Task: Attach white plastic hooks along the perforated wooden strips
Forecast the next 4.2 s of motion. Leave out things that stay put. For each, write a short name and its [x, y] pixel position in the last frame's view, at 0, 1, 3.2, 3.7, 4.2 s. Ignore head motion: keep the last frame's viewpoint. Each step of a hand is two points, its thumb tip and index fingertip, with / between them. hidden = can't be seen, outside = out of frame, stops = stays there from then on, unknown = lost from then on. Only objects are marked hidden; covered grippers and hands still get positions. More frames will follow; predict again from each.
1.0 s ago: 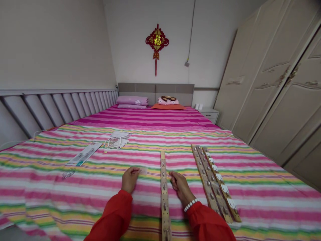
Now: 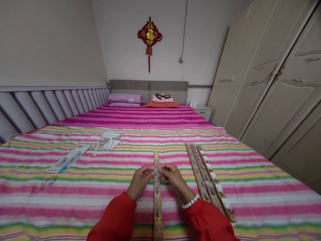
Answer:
clear adhesive hook: [157, 172] [157, 156] stops
left hand: [156, 171]/[154, 171] [155, 155]/[154, 156] [157, 160]/[153, 160] [156, 156]/[153, 159] [148, 177]/[148, 174]
right hand: [159, 168]/[159, 169] [159, 152]/[160, 153] [156, 152]/[157, 155] [159, 153]/[161, 156] [171, 186]/[174, 196]

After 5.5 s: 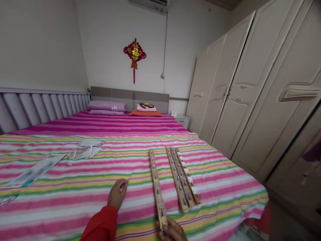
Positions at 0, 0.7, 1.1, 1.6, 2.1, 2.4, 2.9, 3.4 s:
perforated wooden strip: [157, 185] [166, 176] [166, 176] [166, 176] [166, 176] [166, 176] [167, 178] hidden
left hand: [127, 183]/[128, 183] [123, 198]/[123, 197] [110, 228]/[97, 191] [109, 216]/[80, 191] [117, 218]/[94, 193] [121, 229]/[117, 210] [133, 236]/[135, 228] [148, 209]/[137, 192]

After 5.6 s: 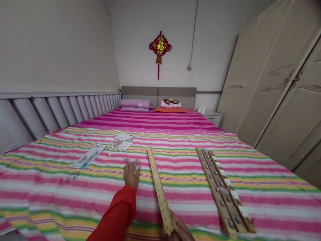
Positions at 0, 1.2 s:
perforated wooden strip: [159, 185] [148, 169]
left hand: [137, 167]/[134, 161] [152, 179]/[146, 168]
right hand: [168, 214]/[163, 208] [239, 233]/[228, 229]

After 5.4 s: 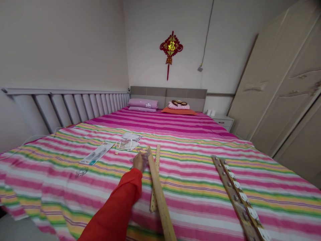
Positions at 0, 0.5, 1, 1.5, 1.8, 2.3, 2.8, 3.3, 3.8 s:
perforated wooden strip: hidden hidden [172, 183] [166, 181] stops
perforated wooden strip: [231, 191] [231, 191] [231, 191] [231, 191] [231, 191] [231, 191] [237, 198] [232, 199] [197, 186]
left hand: [143, 150]/[145, 154] [145, 152]/[145, 155] [148, 156]/[147, 155] [159, 184]/[157, 174] [157, 184]/[157, 174] [165, 193]/[162, 177] [164, 192]/[161, 177] [165, 192]/[162, 178] [179, 198]/[172, 181]

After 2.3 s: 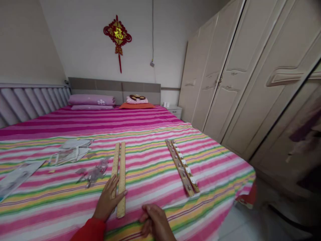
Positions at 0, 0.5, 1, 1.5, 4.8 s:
perforated wooden strip: [179, 166] [179, 166] [176, 168] [151, 170] hidden
left hand: [124, 189]/[121, 176] [123, 189]/[120, 177] [124, 189]/[121, 177] [133, 187]/[129, 175] [107, 160]/[102, 155]
right hand: [147, 204]/[143, 208] [193, 188]/[187, 187] [185, 195]/[182, 192] [158, 200]/[155, 194] unknown

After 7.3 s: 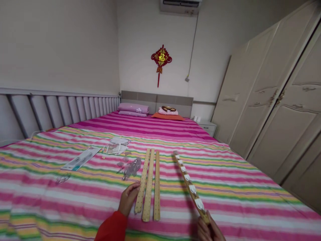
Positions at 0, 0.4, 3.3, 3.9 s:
perforated wooden strip: [190, 184] [150, 167] hidden [167, 184]
left hand: [140, 187]/[140, 185] [156, 181]/[149, 169] [142, 160]/[142, 158] [141, 185]/[140, 183]
right hand: [206, 213]/[204, 220] [160, 182]/[159, 190] unknown

